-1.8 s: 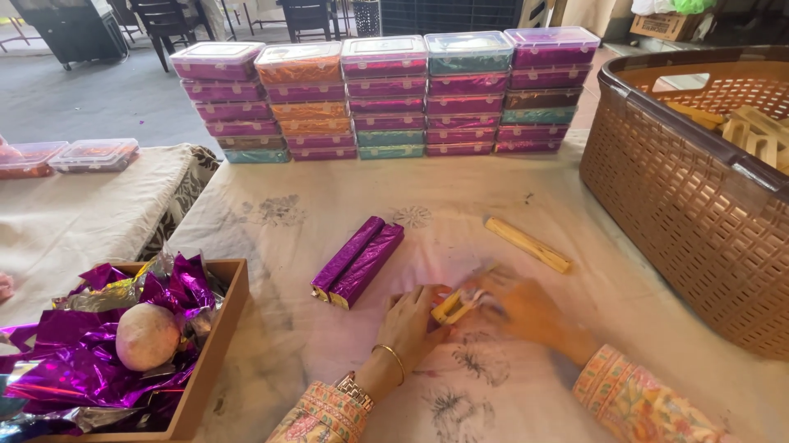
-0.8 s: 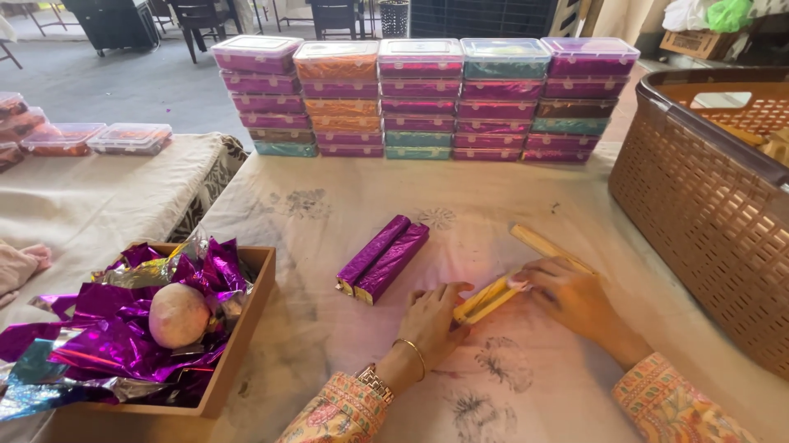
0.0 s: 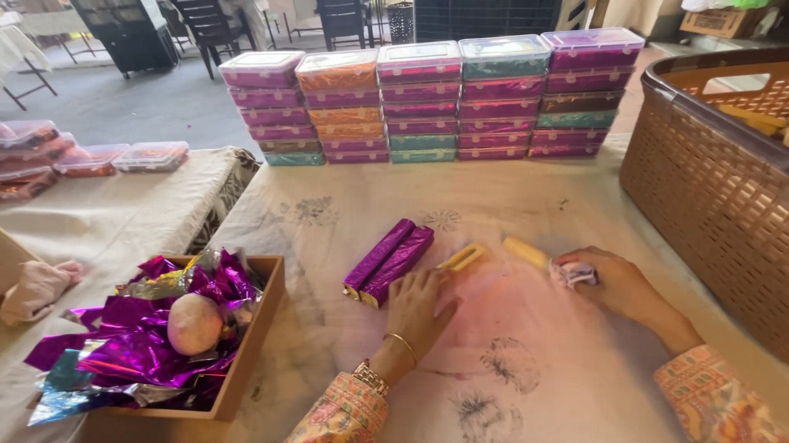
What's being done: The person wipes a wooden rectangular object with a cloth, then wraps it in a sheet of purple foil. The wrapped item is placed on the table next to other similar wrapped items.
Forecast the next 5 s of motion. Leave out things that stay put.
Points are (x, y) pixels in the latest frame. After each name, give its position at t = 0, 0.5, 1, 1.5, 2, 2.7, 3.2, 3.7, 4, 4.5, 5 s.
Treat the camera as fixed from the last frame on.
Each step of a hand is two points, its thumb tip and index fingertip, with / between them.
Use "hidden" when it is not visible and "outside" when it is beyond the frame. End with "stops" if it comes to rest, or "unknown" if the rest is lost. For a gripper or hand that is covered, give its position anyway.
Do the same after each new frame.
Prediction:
slotted wooden block: (538, 257) (506, 315) (506, 290) (505, 291) (496, 304) (494, 307) (496, 304) (495, 305) (503, 295) (494, 306) (496, 303)
small pale pink cloth: (573, 273) (537, 305) (490, 323) (481, 328) (518, 288) (521, 304) (526, 286) (527, 285) (483, 335) (516, 303) (532, 285)
left hand: (455, 303)/(446, 273) (476, 333)/(477, 295) (481, 340)/(472, 291) stops
right hand: (577, 285)/(563, 259) (541, 322)/(526, 310) (499, 339)/(482, 311) (502, 328)/(477, 304) (524, 308)/(506, 283) (527, 320)/(506, 291) (530, 299)/(515, 279) (527, 300)/(510, 279) (485, 345)/(479, 318) (514, 309)/(508, 291) (532, 295)/(521, 278)

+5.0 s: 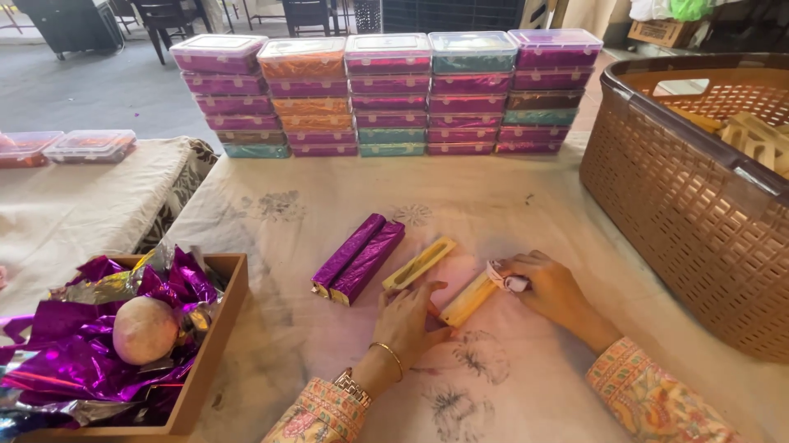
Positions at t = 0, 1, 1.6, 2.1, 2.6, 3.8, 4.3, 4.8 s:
small pale pink cloth: (507, 278) (470, 322) (478, 298) (497, 286) (504, 276) (488, 299) (494, 295) (504, 282)
left hand: (453, 335)/(444, 287) (453, 335)/(444, 289) (451, 322)/(440, 308) (445, 325)/(440, 276) (439, 315)/(450, 275) (447, 325)/(435, 270) stops
right hand: (507, 288)/(497, 271) (468, 332)/(465, 310) (482, 305)/(469, 280) (495, 295)/(484, 271) (504, 291)/(489, 266) (491, 311)/(475, 285) (494, 307)/(486, 290) (505, 297)/(493, 283)

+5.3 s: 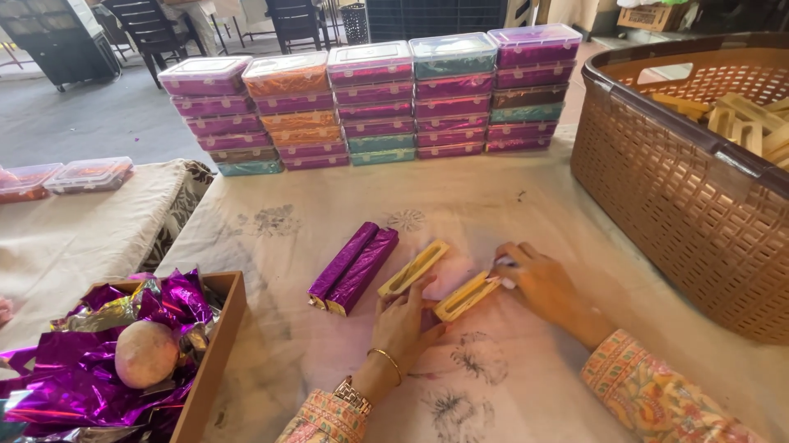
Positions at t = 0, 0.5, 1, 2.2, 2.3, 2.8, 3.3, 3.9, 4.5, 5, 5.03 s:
slotted wooden block: (469, 295) (466, 297) (469, 292) (462, 298) (465, 295) (463, 298) (478, 287) (472, 279) stops
small pale pink cloth: (503, 273) (492, 284) (467, 303) (482, 299) (496, 282) (481, 302) (462, 311) (457, 313) (456, 327) (469, 312) (464, 321)
left hand: (444, 328)/(432, 277) (444, 329)/(431, 279) (443, 328)/(430, 275) (442, 328)/(439, 283) (442, 328)/(438, 283) (441, 328)/(437, 282) (441, 329)/(439, 284) (441, 320)/(432, 305) (444, 328)/(433, 309) (444, 325)/(432, 280) (444, 325)/(431, 279)
right hand: (502, 292)/(490, 281) (493, 300)/(479, 288) (472, 318)/(453, 297) (482, 320)/(471, 296) (498, 296)/(483, 279) (479, 315)/(467, 297) (473, 331)/(456, 305) (468, 321)/(445, 293) (465, 335)/(440, 310) (476, 314)/(460, 294) (466, 326)/(456, 303)

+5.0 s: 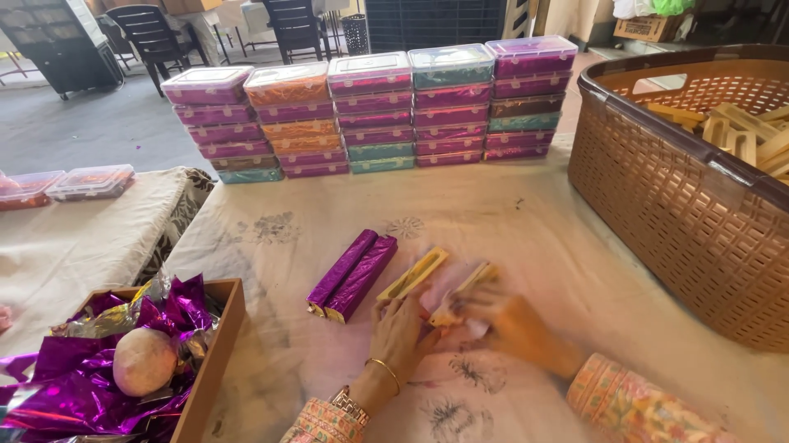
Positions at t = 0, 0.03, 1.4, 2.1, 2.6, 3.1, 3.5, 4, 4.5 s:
slotted wooden block: (413, 274) (413, 274) (413, 274) (413, 274) (413, 274) (422, 273) (427, 286) (459, 315) (462, 316)
slotted wooden block: (465, 293) (469, 290) (477, 293) (470, 303) (466, 299) (455, 299) (476, 259) (462, 305) (463, 308)
small pale pink cloth: (469, 320) (464, 329) (449, 327) (467, 314) (556, 253) stops
left hand: (444, 333)/(431, 288) (444, 333)/(431, 287) (452, 343)/(437, 299) (445, 340)/(435, 298) (432, 320)/(430, 297) (413, 298)/(412, 284) (411, 313)/(401, 273) (427, 327)/(419, 294) (427, 328)/(416, 286)
right hand: (476, 322)/(460, 302) (466, 334)/(456, 311) (468, 344)/(443, 322) (471, 334)/(455, 306) (505, 287)/(494, 251) (481, 308)/(470, 281) (496, 279)/(496, 251) (484, 315)/(474, 292) (487, 324)/(474, 295)

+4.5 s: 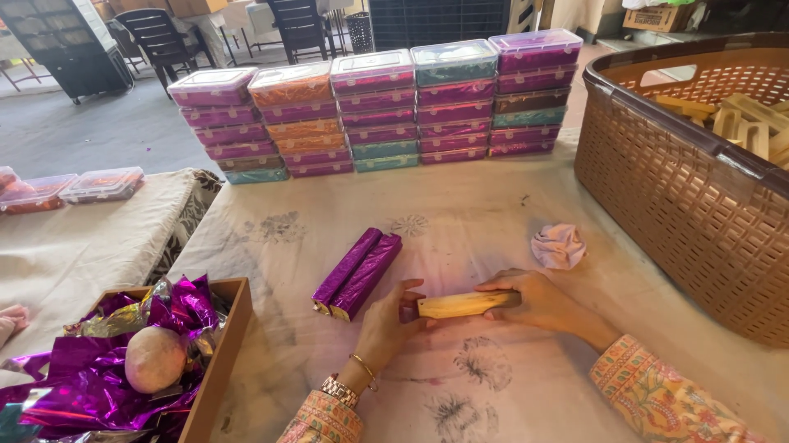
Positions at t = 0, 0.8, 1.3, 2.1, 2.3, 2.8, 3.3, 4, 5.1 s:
slotted wooden block: (467, 303) (469, 301) (477, 302) (481, 301) (483, 297) (485, 299) (477, 306) stops
round pinkish stone: (155, 358) (155, 358) (155, 358) (155, 358) (155, 358) (155, 358) (155, 358) (155, 358) (175, 351)
left hand: (431, 323)/(420, 282) (434, 328)/(416, 278) (429, 303)/(411, 272) (167, 333)/(128, 332) (196, 328)/(180, 312) (183, 292)/(173, 292) (168, 318)/(154, 310) (178, 293)/(157, 298) (185, 382)/(160, 319)
right hand: (491, 319)/(478, 290) (492, 324)/(479, 277) (502, 286)/(486, 275) (507, 274)/(488, 270) (505, 270)/(493, 267) (510, 273)/(493, 268) (506, 288)/(491, 277) (503, 291)/(487, 279) (265, 327)/(245, 305)

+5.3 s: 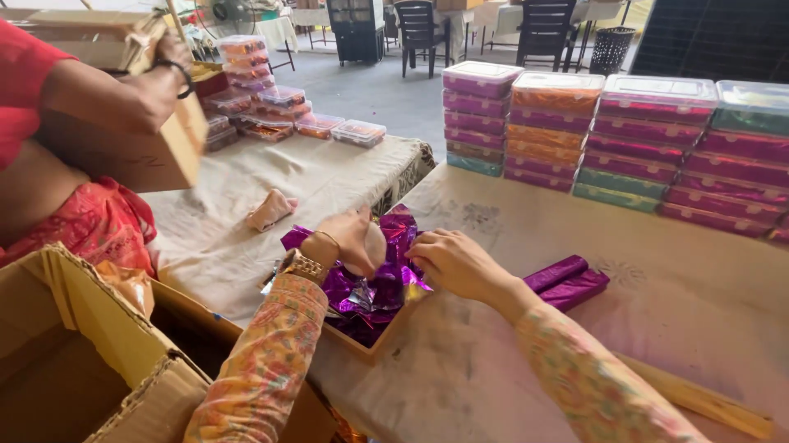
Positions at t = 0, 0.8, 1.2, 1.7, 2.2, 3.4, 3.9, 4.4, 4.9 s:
round pinkish stone: (370, 245) (353, 226) (351, 229) (372, 270) stops
purple and silver foil sheet: (404, 252) (386, 241) (404, 242) (605, 206) (722, 258) (701, 324) (751, 382) (727, 361) (697, 376)
left hand: (367, 276)/(363, 216) (351, 260)/(345, 197) (347, 261)/(342, 202) (371, 289)/(368, 238) (613, 247)/(628, 200) (706, 296)/(713, 234) (706, 304)/(699, 243) (716, 309)/(696, 277) (720, 335)/(772, 298)
right hand: (417, 265)/(409, 253) (389, 292)/(362, 280) (449, 230)/(442, 221) (695, 256)/(663, 245) outside outside outside outside outside

